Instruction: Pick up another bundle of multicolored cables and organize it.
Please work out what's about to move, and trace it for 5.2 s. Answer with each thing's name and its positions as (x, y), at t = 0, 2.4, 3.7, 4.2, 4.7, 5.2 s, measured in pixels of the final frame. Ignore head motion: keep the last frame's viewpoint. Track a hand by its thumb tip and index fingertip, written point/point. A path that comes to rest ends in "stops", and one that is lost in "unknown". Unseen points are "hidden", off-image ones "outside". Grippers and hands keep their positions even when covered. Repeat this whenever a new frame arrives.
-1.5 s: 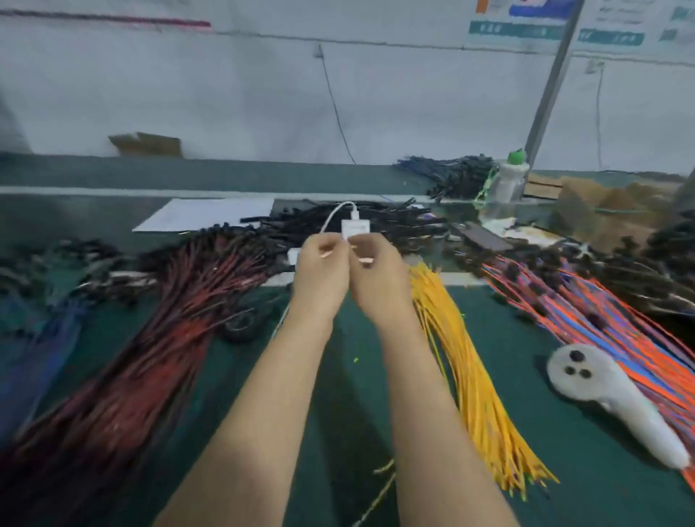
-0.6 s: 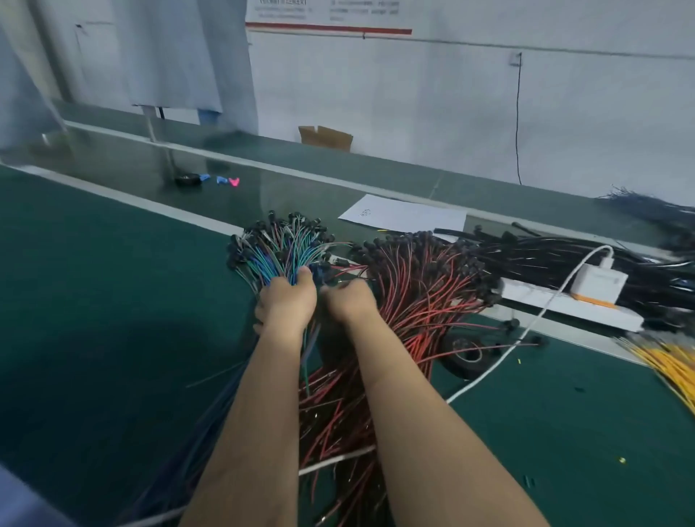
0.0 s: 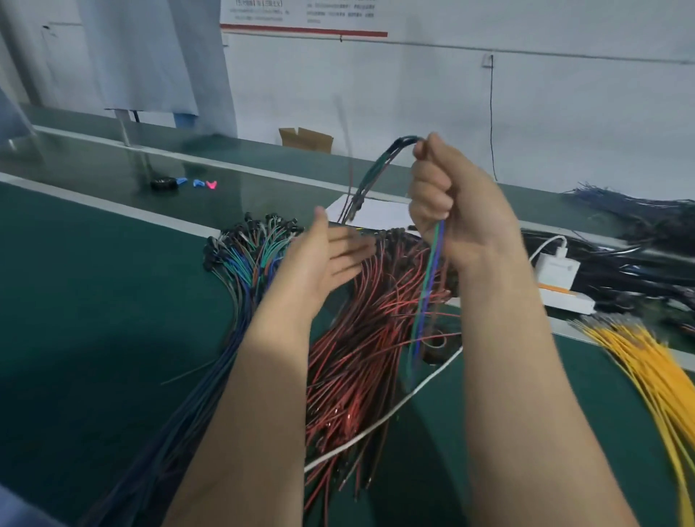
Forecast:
multicolored wire bundle: (432, 196) (552, 433) (544, 432) (569, 441) (567, 445) (555, 439)
left hand: (321, 210)/(359, 233) (588, 396)/(606, 413) (579, 389)/(584, 396) (591, 401)/(592, 407) (594, 397)/(602, 415) (581, 392)/(597, 407)
right hand: (421, 141)/(417, 154) (615, 378)/(602, 377) (609, 380)/(595, 378) (607, 381)/(597, 382) (601, 379)/(597, 383) (602, 382)/(587, 379)

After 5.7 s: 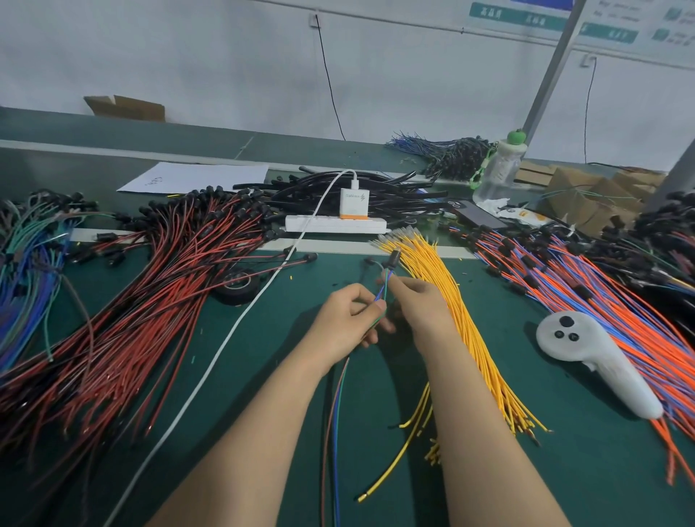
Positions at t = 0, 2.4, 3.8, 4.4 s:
multicolored wire bundle: (354, 339) (333, 335) (334, 331) (332, 296)
left hand: (382, 301)/(378, 312) (329, 295)/(320, 297) (338, 281)/(347, 282) (332, 226)/(344, 230)
right hand: (383, 280)/(378, 288) (306, 212)/(304, 204) (399, 265)/(397, 273) (355, 265)/(357, 266)

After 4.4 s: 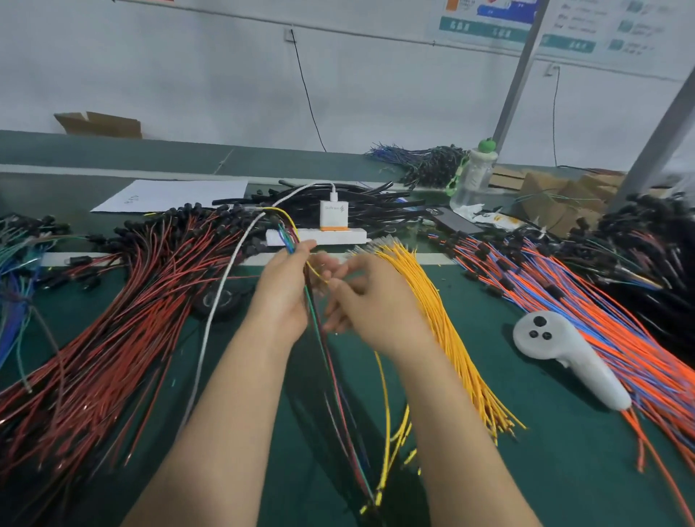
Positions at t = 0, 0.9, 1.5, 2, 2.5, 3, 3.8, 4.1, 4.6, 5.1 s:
multicolored wire bundle: (313, 310) (463, 270) (441, 284) (396, 248) (347, 242) (398, 203) (401, 245) (407, 243) (431, 241) (401, 249)
left hand: (310, 241)/(322, 245) (476, 195)/(488, 193) (445, 236)/(458, 237) (390, 197)/(405, 201) (331, 181)/(347, 184) (371, 209)/(379, 255) (324, 275)/(342, 286) (333, 278)/(345, 309) (340, 312)/(345, 312) (313, 277)/(337, 277)
right hand: (333, 279)/(335, 280) (503, 302)/(510, 297) (488, 272)/(492, 262) (419, 198)/(419, 221) (339, 202)/(333, 240) (479, 114)/(465, 133) (372, 221)/(357, 244) (389, 222)/(369, 241) (411, 218)/(393, 236) (369, 229)/(355, 250)

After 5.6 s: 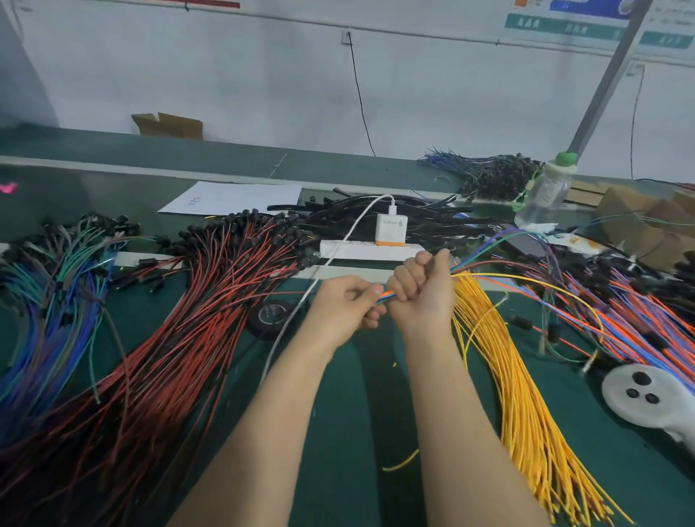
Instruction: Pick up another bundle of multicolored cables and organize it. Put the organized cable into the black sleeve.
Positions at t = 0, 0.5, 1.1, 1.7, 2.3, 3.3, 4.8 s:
multicolored wire bundle: (462, 267) (454, 277) (452, 279) (481, 263) (534, 280) (548, 303) (590, 324)
black sleeve tube: hidden hidden hidden (288, 201) (359, 259) (331, 298) (383, 335)
left hand: (379, 288)/(384, 298) (299, 256)/(308, 254) (310, 232)/(295, 217) (200, 131)/(191, 105) (244, 189)/(233, 165) (387, 318)/(387, 313) (435, 336)/(440, 337)
right hand: (442, 246)/(422, 262) (437, 262)/(415, 273) (434, 266)/(411, 273) (439, 237)/(410, 248) (497, 270)/(468, 290) (501, 289)/(507, 331) (579, 302)/(563, 329)

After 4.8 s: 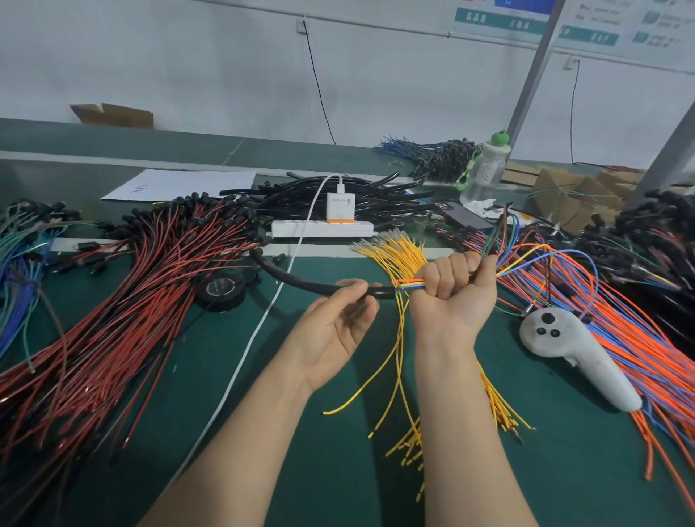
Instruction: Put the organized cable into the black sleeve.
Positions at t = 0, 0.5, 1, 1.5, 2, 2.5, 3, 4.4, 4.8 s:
multicolored wire bundle: (495, 266) (497, 266) (496, 268) (499, 264) (502, 267) (498, 268) (423, 268) (417, 278) (418, 279)
black sleeve tube: (317, 288) (299, 281) (289, 279) (316, 287) (316, 288) (316, 291) (243, 251) (272, 269) (261, 261)
left hand: (365, 286)/(368, 285) (363, 284)/(363, 278) (363, 288)/(361, 278) (377, 284)/(387, 285) (377, 288)/(391, 287) (379, 289)/(389, 288) (332, 251)/(352, 259) (350, 260)/(371, 265) (358, 260)/(370, 247)
right hand: (489, 251)/(471, 271) (479, 251)/(470, 271) (461, 255)/(465, 270) (490, 244)/(466, 265) (494, 248)/(471, 267) (488, 249)/(465, 266) (404, 231)/(377, 228) (396, 240)/(368, 264) (415, 242)/(374, 246)

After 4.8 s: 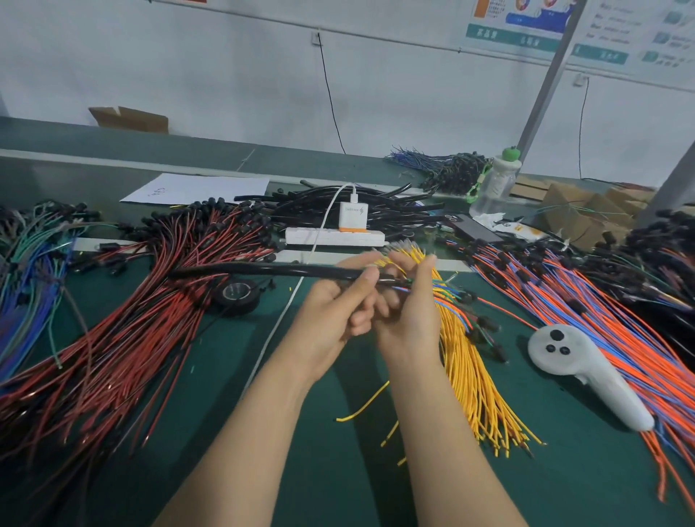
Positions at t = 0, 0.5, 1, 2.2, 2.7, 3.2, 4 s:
multicolored wire bundle: (432, 291) (440, 300) (434, 298) (411, 283) (503, 271) outside hidden
black sleeve tube: (282, 268) (284, 270) (261, 276) (245, 271) (322, 253) outside hidden
left hand: (375, 271)/(387, 258) (356, 263)/(378, 268) (365, 271)/(383, 274) (329, 239)/(351, 254) (430, 235)/(417, 235) outside (691, 245)/outside
right hand: (430, 255)/(390, 257) (433, 261)/(393, 254) (430, 263)/(386, 260) (427, 270)/(419, 273) (501, 250)/(495, 255) outside outside

